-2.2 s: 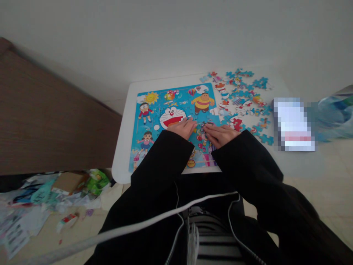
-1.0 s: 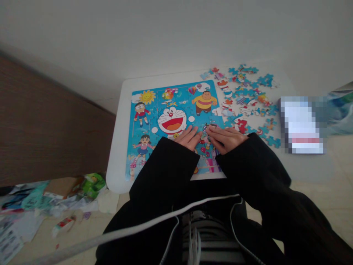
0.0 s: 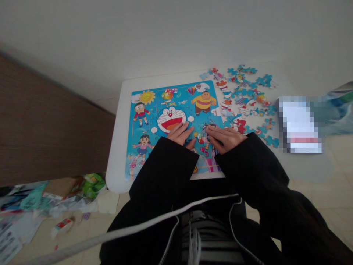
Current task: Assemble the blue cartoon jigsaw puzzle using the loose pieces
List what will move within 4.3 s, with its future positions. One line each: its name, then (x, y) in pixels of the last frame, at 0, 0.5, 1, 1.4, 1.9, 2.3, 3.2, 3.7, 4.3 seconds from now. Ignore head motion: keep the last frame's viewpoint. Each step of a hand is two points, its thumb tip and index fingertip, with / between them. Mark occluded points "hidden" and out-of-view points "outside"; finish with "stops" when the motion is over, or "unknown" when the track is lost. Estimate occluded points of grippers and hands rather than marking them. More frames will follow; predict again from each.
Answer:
left hand: (194, 138)/(192, 128) (190, 135)/(189, 126) (188, 133)/(186, 123) (188, 131)/(189, 127) (190, 132)/(191, 126) (192, 132)/(192, 126) (193, 134)/(192, 122) (194, 133)/(195, 124) (196, 133)/(197, 127)

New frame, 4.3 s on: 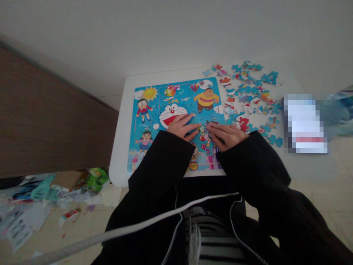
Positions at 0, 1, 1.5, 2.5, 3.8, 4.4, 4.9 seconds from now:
joined blue jigsaw pieces with yellow balloon: (200, 127) (200, 128) (199, 130) (199, 130) (197, 130) (205, 161) (208, 168)
left hand: (197, 131)/(199, 124) (197, 132)/(198, 126) (198, 136)/(196, 129) (199, 136)/(199, 131) (193, 133)/(192, 125) (210, 170)/(211, 152) (197, 167)/(211, 162)
right hand: (212, 134)/(206, 127) (213, 133)/(207, 127) (213, 132)/(206, 127) (213, 133)/(207, 127) (212, 132)/(207, 130) (220, 160)/(213, 156) (222, 172)/(215, 168)

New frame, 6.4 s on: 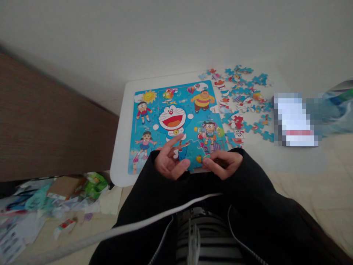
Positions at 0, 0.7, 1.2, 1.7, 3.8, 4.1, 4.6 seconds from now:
joined blue jigsaw pieces with yellow balloon: (197, 155) (194, 151) (195, 149) (199, 149) (198, 150) (196, 129) (194, 130)
left hand: (189, 163)/(185, 138) (195, 150)/(193, 145) (193, 146)/(185, 141) (200, 143)/(191, 140) (196, 142)/(190, 133) (190, 128)/(187, 116) (187, 126)/(189, 121)
right hand: (202, 160)/(203, 168) (201, 154)/(199, 163) (202, 150)/(200, 157) (208, 147)/(206, 156) (204, 144)/(204, 146) (206, 127)/(203, 127) (197, 136)/(191, 133)

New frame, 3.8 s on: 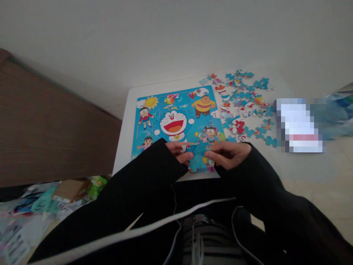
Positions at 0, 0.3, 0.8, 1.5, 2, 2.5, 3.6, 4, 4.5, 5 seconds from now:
joined blue jigsaw pieces with yellow balloon: (199, 156) (196, 133) (194, 133) (192, 133) (192, 133) (192, 133) (190, 134) (193, 132) stops
left hand: (196, 148)/(191, 138) (191, 133)/(189, 121) (188, 131)/(190, 126) (188, 140)/(191, 130) (191, 140)/(191, 132) (192, 140)/(193, 131) (190, 141)/(190, 133) stops
right hand: (205, 150)/(205, 152) (207, 132)/(204, 132) (198, 141)/(192, 138) (197, 137)/(197, 135) (196, 139)/(198, 138) (195, 137)/(196, 137) (196, 136)/(193, 133) (215, 137)/(211, 132) (216, 132)/(209, 123) (218, 128)/(212, 123)

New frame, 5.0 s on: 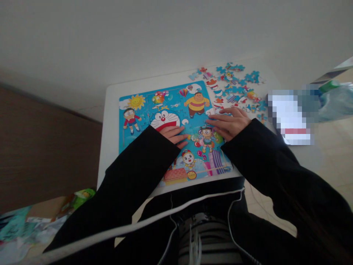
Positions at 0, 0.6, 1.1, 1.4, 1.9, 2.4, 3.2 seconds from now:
right hand: (214, 127)/(207, 121) (212, 131)/(204, 127) (210, 130)/(203, 125) (209, 129)/(203, 125) (210, 130)/(203, 126) (210, 130)/(203, 126) (207, 146)/(206, 140)

